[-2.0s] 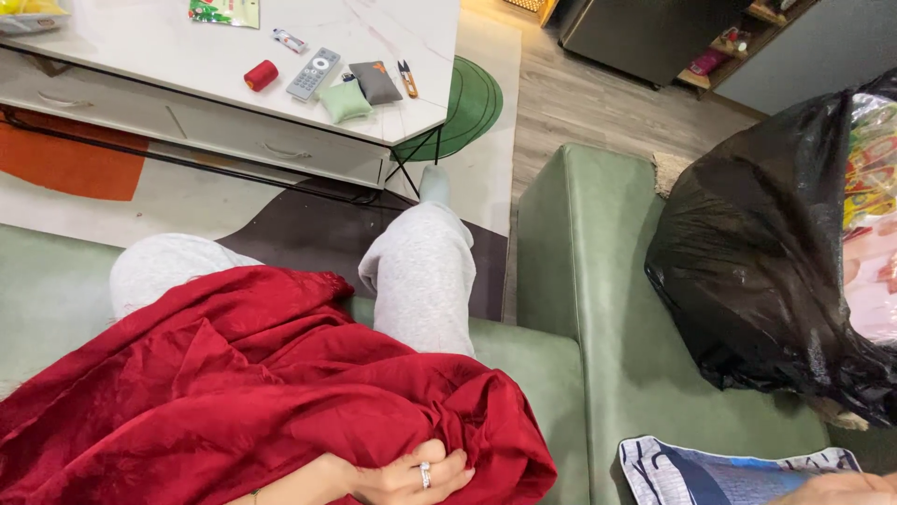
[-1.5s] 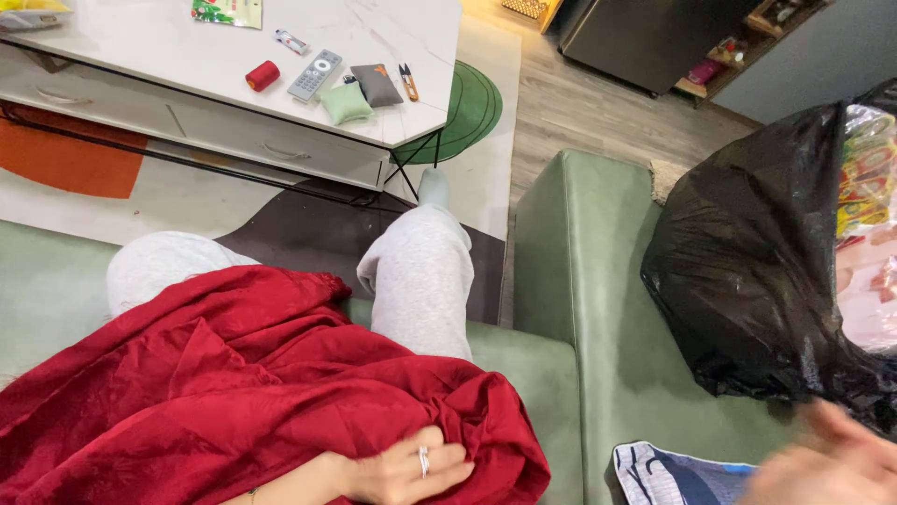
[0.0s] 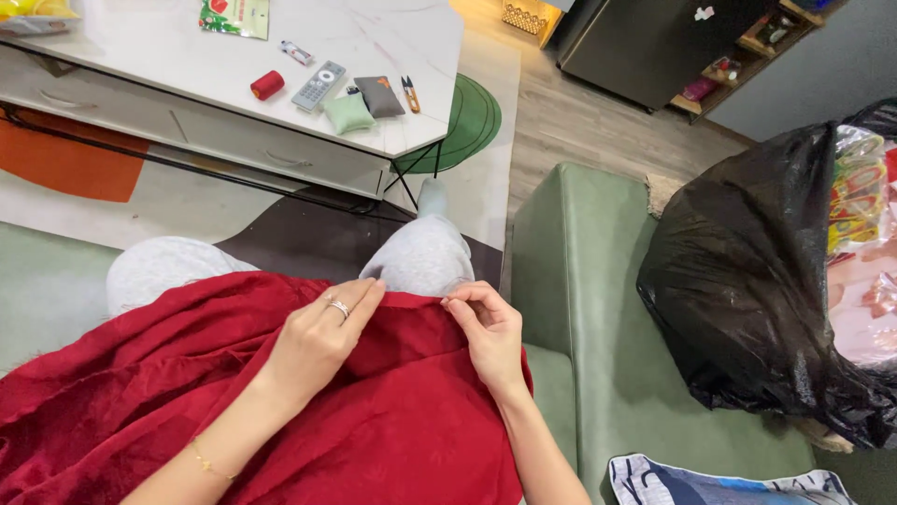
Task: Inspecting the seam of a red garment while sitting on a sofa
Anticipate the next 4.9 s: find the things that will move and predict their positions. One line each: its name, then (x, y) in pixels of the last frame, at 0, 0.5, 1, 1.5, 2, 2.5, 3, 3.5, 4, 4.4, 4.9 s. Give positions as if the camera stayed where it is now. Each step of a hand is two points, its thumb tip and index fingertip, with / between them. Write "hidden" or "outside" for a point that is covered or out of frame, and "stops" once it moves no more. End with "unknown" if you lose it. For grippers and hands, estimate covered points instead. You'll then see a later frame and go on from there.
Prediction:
sewing needle: (439, 299) (409, 308) (431, 306) (441, 304) (425, 295) (407, 285) (420, 311) (438, 317) (455, 323) (467, 327) (477, 319)
left hand: (364, 301)/(383, 288) (360, 294)/(369, 286) (362, 282)/(370, 289) (392, 286)/(390, 282) (392, 288)/(383, 291) (393, 281)/(388, 286) (416, 331)/(409, 323) (419, 345)/(421, 351) (409, 340)/(413, 354) (373, 337)/(401, 317) (395, 385)/(433, 355)
right hand: (452, 300)/(450, 298) (421, 314)/(425, 308) (436, 308)/(447, 337) (451, 310)/(459, 317) (447, 303)/(436, 298) (424, 294)/(420, 294) (440, 310)/(437, 308) (446, 338)/(472, 348) (448, 341)/(472, 349) (483, 330)/(506, 335) (519, 349)/(537, 352)

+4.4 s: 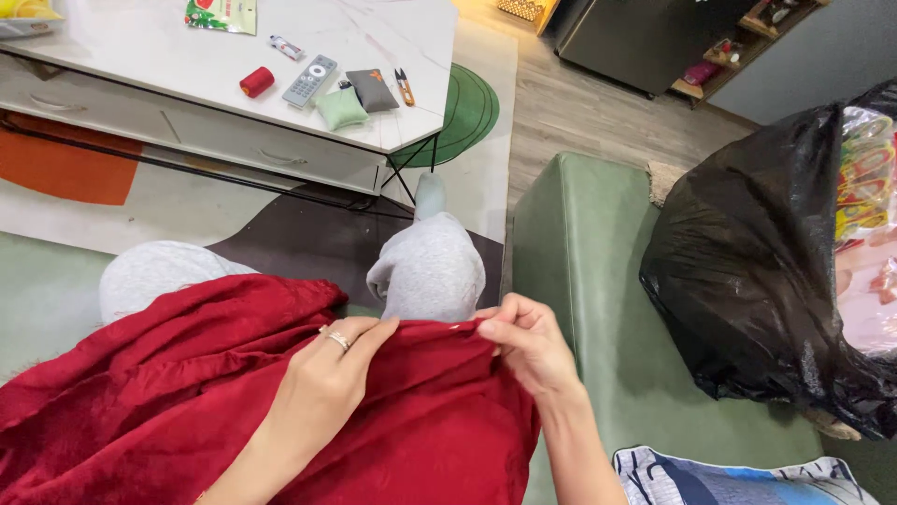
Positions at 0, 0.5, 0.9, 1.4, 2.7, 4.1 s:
red satin garment: (264, 397) (267, 392) (288, 412) (267, 397) (301, 404) (285, 384)
sewing needle: (462, 325) (472, 317) (479, 310) (487, 303) hidden hidden
left hand: (365, 339)/(392, 319) (389, 389)/(426, 357) (103, 447)/(114, 496) unknown
right hand: (478, 328)/(502, 333) (516, 347)/(534, 349) (657, 384)/(670, 390) (508, 311)/(528, 320) (485, 309)/(500, 315) (496, 313)/(507, 328)

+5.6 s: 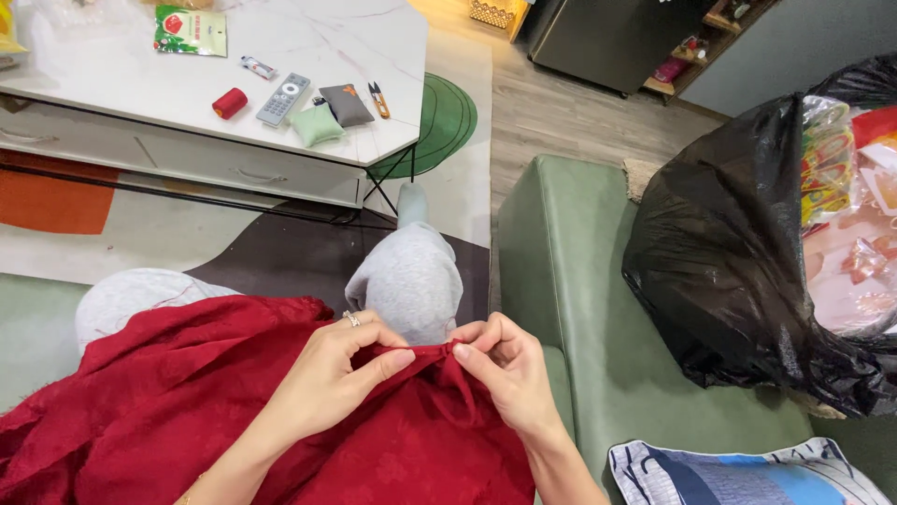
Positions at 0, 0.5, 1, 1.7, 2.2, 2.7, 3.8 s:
red satin garment: (259, 400) (260, 400) (266, 403) (281, 424) (289, 421) (266, 407) (277, 414)
left hand: (411, 356)/(410, 361) (412, 368)/(419, 376) (420, 361)/(418, 367) (388, 365)/(387, 350) (394, 351)/(403, 347) (385, 352)/(411, 337) (409, 368)/(421, 357)
right hand: (457, 347)/(479, 359) (450, 360)/(478, 365) (425, 371)/(423, 351) (626, 494)/(613, 493) unknown

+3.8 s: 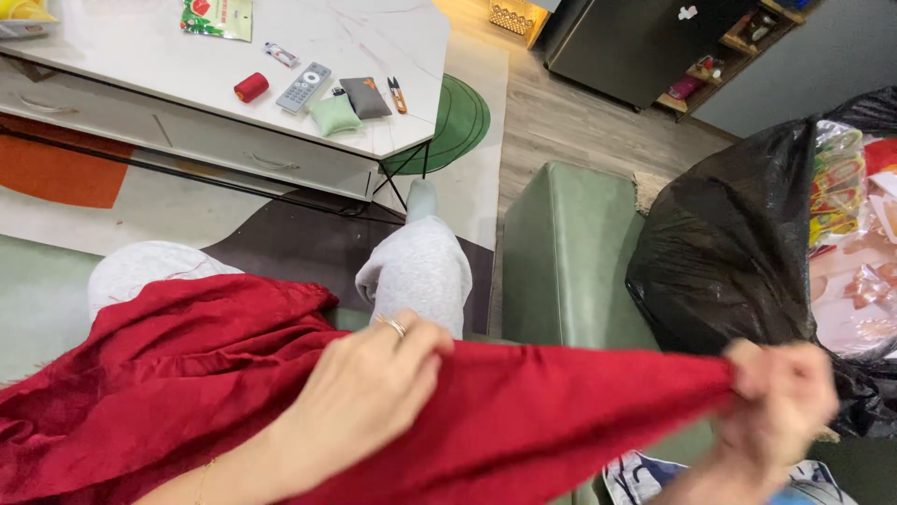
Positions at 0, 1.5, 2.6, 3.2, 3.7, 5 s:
red satin garment: (287, 400) (285, 402) (294, 398) (290, 394) (258, 388) (258, 387)
sewing needle: hidden (392, 307) (426, 300) hidden hidden hidden
left hand: (422, 363)/(435, 353) (345, 303)/(359, 293) (394, 283)/(383, 276) (381, 289)/(374, 293) (396, 301)/(391, 303) (400, 347)/(401, 363)
right hand: (739, 359)/(758, 364) (402, 314)/(412, 312) (444, 303)/(434, 299) (427, 299)/(420, 299) (409, 297)/(402, 300) (438, 344)/(463, 351)

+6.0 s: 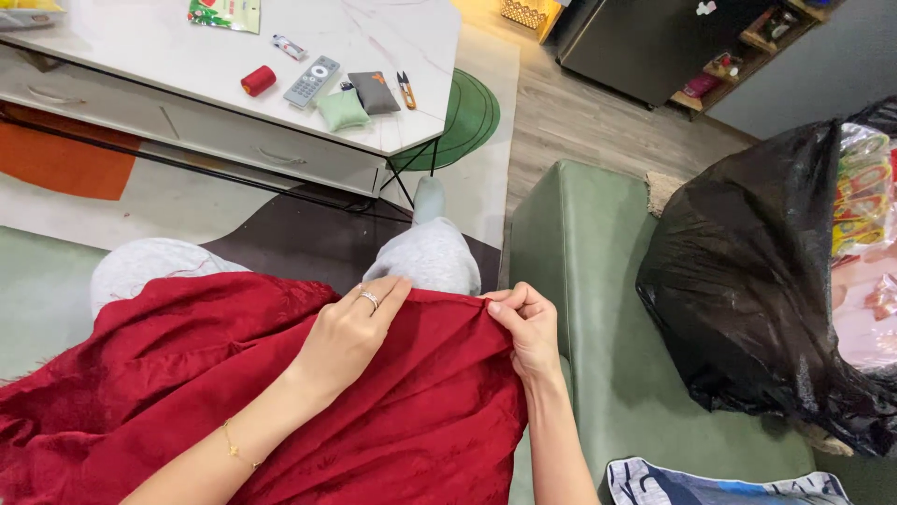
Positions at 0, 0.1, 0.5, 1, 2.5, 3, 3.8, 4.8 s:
red satin garment: (266, 386) (259, 381) (288, 406) (291, 398) (258, 388) (262, 388) (260, 388) (292, 404)
left hand: (386, 299)/(402, 285) (394, 296)/(407, 280) (394, 288)/(409, 276) (407, 284)/(412, 284) (418, 337)/(408, 349) (429, 356)/(425, 358) (395, 322)/(401, 299) (420, 286)/(408, 286)
right hand: (487, 304)/(503, 313) (488, 302)/(505, 311) (492, 299)/(510, 310) (490, 301)/(507, 313) (474, 337)/(502, 347) (453, 344)/(473, 360) (487, 316)/(508, 328) (492, 302)/(508, 314)

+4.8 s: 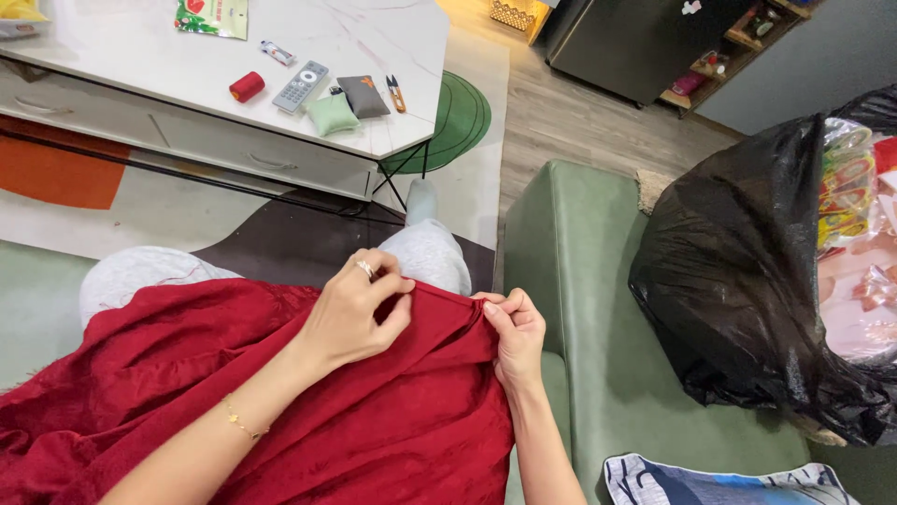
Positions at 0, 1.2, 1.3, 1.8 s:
red satin garment: (287, 410) (257, 397) stops
left hand: (413, 290)/(401, 290) (421, 351)/(417, 357) (422, 354)/(416, 358) (415, 362)/(416, 367)
right hand: (485, 304)/(502, 316) (468, 344)/(488, 356) (465, 345)/(485, 356) (463, 347)/(481, 359)

